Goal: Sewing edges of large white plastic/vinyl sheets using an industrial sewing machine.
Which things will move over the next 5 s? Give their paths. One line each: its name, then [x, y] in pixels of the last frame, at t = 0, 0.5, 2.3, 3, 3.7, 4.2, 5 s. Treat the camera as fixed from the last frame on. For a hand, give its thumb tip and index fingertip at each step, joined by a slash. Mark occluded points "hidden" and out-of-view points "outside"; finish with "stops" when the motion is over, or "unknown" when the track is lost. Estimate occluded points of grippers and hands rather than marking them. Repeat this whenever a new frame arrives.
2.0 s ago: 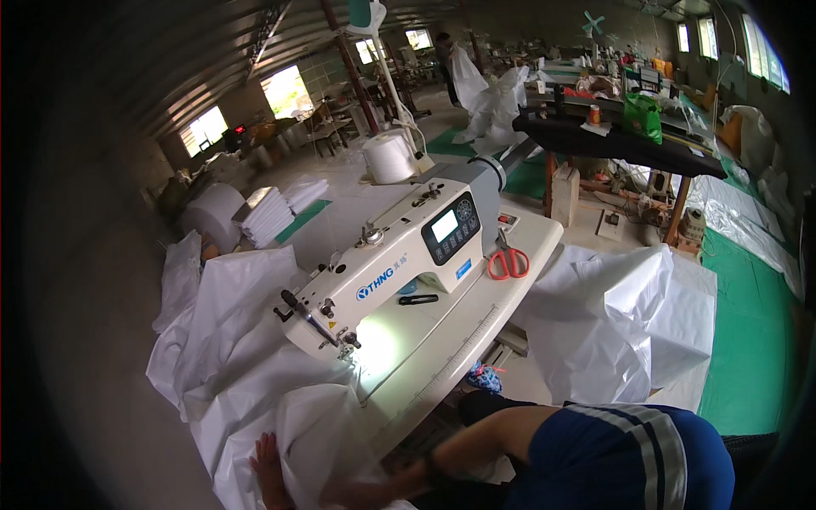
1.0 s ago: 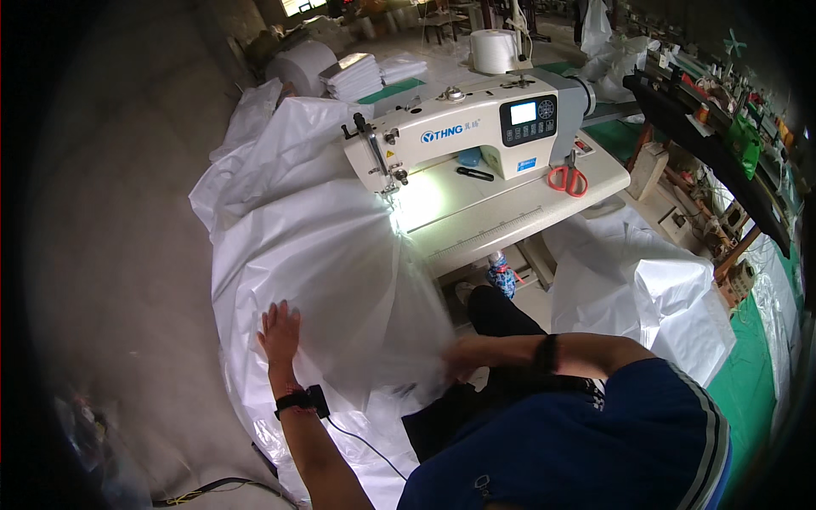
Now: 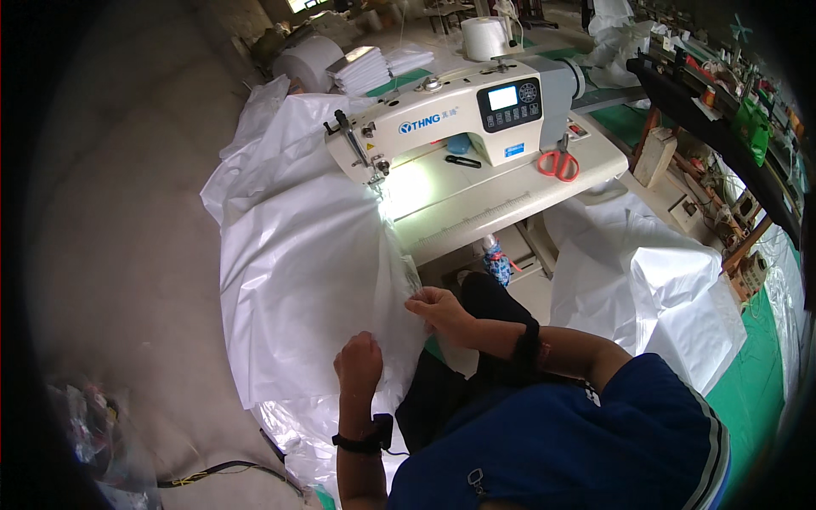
large white plastic sheet with clear liner: [309, 268] [315, 276] [316, 280] [311, 272] [313, 264] [310, 256] [307, 243]
left hand: [377, 343]/[368, 339] [347, 328]/[344, 330] [373, 358]/[366, 360] [409, 368]/[405, 373] [439, 376]/[435, 382] [423, 338]/[421, 344] [384, 305]/[373, 289]
right hand: [408, 302]/[411, 310] [352, 388]/[369, 391] [389, 416]/[382, 420] [434, 393]/[426, 394] [400, 246]/[407, 241] [405, 261]/[406, 235] [411, 270]/[410, 241]

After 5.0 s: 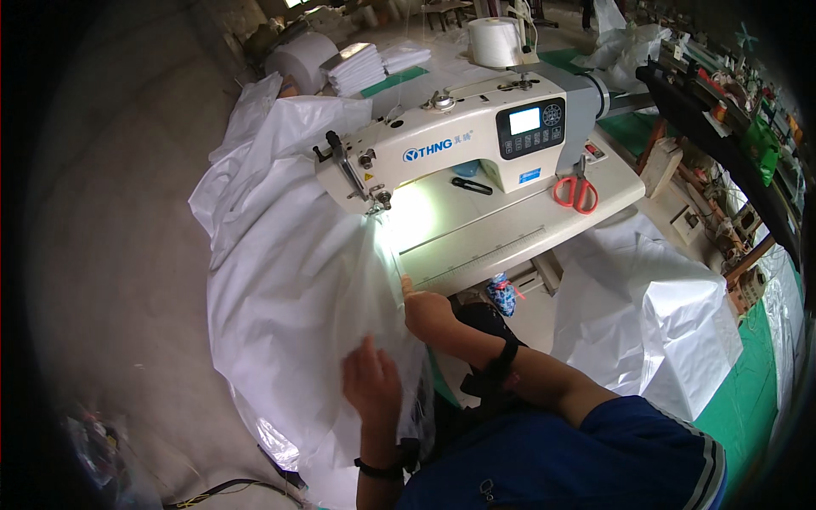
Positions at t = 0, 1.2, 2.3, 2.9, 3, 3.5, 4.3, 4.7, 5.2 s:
large white plastic sheet with clear liner: [300, 283] [292, 280] [297, 250] [295, 282] [294, 280] [301, 292] [304, 289] [303, 290] [310, 293]
left hand: [388, 354]/[376, 337] [352, 334]/[337, 317] [306, 355]/[298, 339] [310, 363]/[316, 352] [307, 358]/[311, 348] [289, 347]/[288, 335] [314, 338]/[307, 331] [335, 323]/[323, 305] [403, 338]/[395, 338]
right hand: [414, 308]/[412, 275] [401, 351]/[402, 351] [367, 360]/[374, 371] [415, 347]/[404, 355] [402, 363]/[393, 362] [437, 425]/[432, 429] [399, 367]/[410, 360] [418, 381]/[408, 383] [410, 332]/[418, 296]

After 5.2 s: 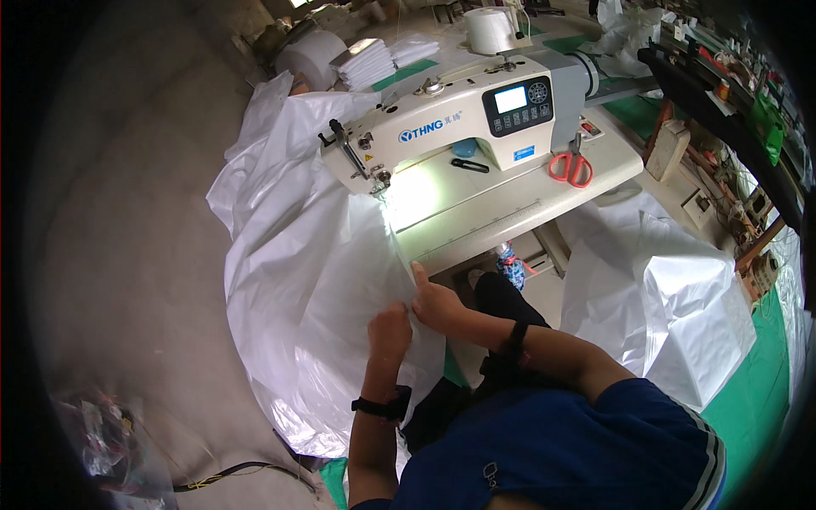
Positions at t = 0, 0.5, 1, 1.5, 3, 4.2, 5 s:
large white plastic sheet with clear liner: [319, 268] [316, 263] [315, 271] [314, 266] [305, 278] [327, 299] [315, 239]
left hand: [406, 310]/[399, 310] [417, 320]/[417, 314] [326, 311]/[311, 289] [295, 319]/[277, 297] [175, 361]/[170, 346] [333, 287]/[314, 277] [296, 266]/[294, 254]
right hand: [413, 304]/[421, 270] [412, 263]/[419, 258] [406, 245]/[405, 241] [400, 236]/[401, 235] [399, 234]/[399, 233] [422, 334]/[427, 332] [347, 310]/[347, 304]

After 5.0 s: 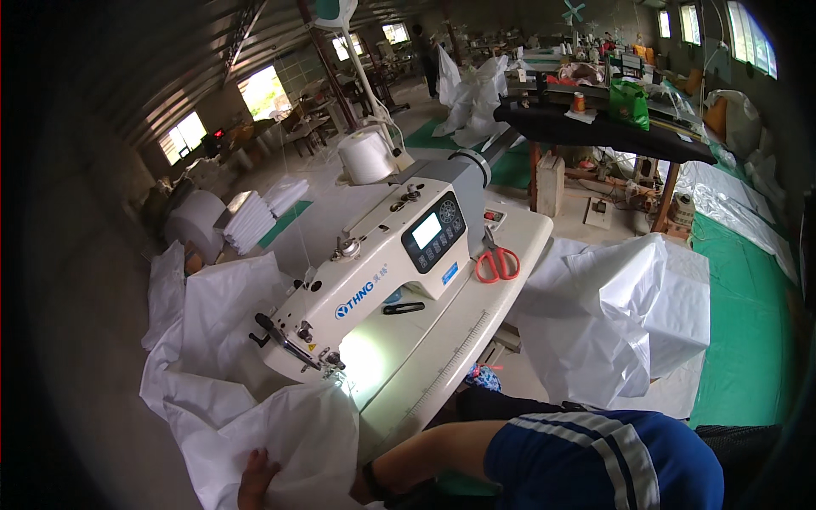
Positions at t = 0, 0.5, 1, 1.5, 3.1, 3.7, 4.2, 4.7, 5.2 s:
large white plastic sheet with clear liner: [281, 433] [275, 446] [303, 493] [317, 500] [320, 496] [316, 493] [320, 491] [321, 493] [325, 496]
left hand: [277, 467]/[267, 454] [277, 461]/[262, 449] [353, 488]/[332, 478] [414, 504]/[391, 504] [444, 480]/[426, 482] [461, 471]/[453, 473] [454, 470]/[447, 472] [453, 470]/[451, 475] [457, 467]/[454, 473]
right hand: [352, 488]/[345, 481] outside/[352, 507] outside outside outside [355, 392]/[356, 388] [360, 398]/[360, 394] [428, 484]/[426, 486] [393, 417]/[394, 405]

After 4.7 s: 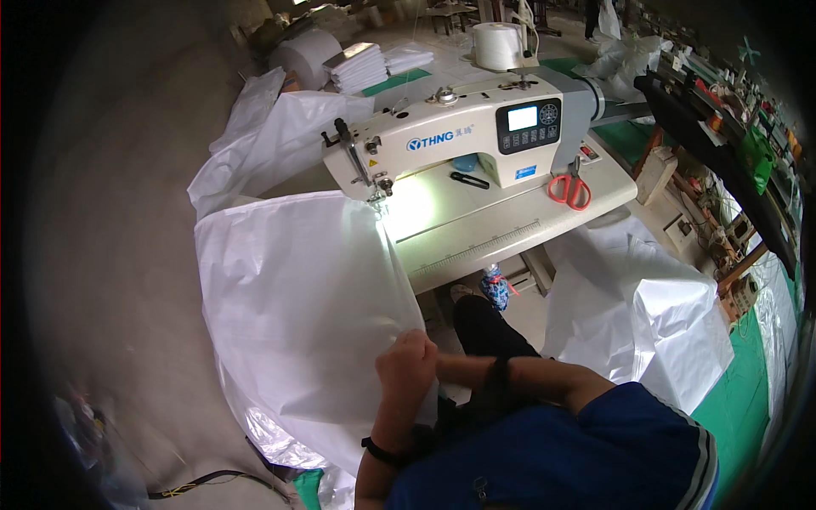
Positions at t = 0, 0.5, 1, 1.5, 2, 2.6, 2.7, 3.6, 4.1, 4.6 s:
large white plastic sheet with clear liner: [303, 306] [305, 308] [303, 296] [308, 277] [296, 254] [294, 250] [294, 251] [299, 289] [295, 303] [291, 310]
left hand: [426, 342]/[422, 346] [431, 343]/[424, 348] [392, 346]/[382, 340] [308, 311]/[291, 295] [299, 273]/[288, 264] [306, 278]/[299, 271] [298, 285]/[292, 281] [346, 366]/[343, 353] [331, 369]/[328, 371] [326, 370]/[317, 370]
right hand: [397, 351]/[395, 353] [407, 269]/[414, 260] [413, 291]/[412, 265] [392, 257]/[394, 255] [391, 305]/[390, 304] [348, 363]/[337, 362] [365, 371]/[355, 373] [374, 428]/[371, 428] [362, 349]/[370, 356] [391, 353]/[377, 374]

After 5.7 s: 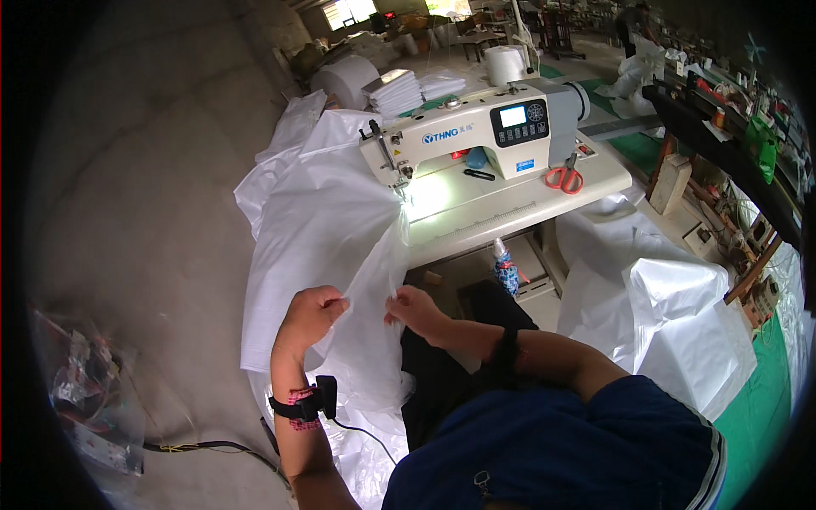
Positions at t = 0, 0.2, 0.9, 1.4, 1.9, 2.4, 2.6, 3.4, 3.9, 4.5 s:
left hand: [344, 304]/[338, 307] [348, 311]/[343, 313] [327, 329]/[328, 329] [335, 347]/[335, 347] [305, 332]/[307, 332] [323, 347]/[322, 347] [329, 348]/[326, 347] [296, 303]/[301, 295] [403, 368]/[408, 364] [405, 368]/[403, 369]
right hand: [384, 302]/[390, 304] [367, 331]/[374, 339] [351, 380]/[358, 369] [338, 398]/[334, 390] [353, 322]/[367, 315] [351, 385]/[356, 378] [392, 348]/[406, 338] [376, 355]/[371, 358] [404, 408]/[423, 414] [404, 321]/[402, 314]

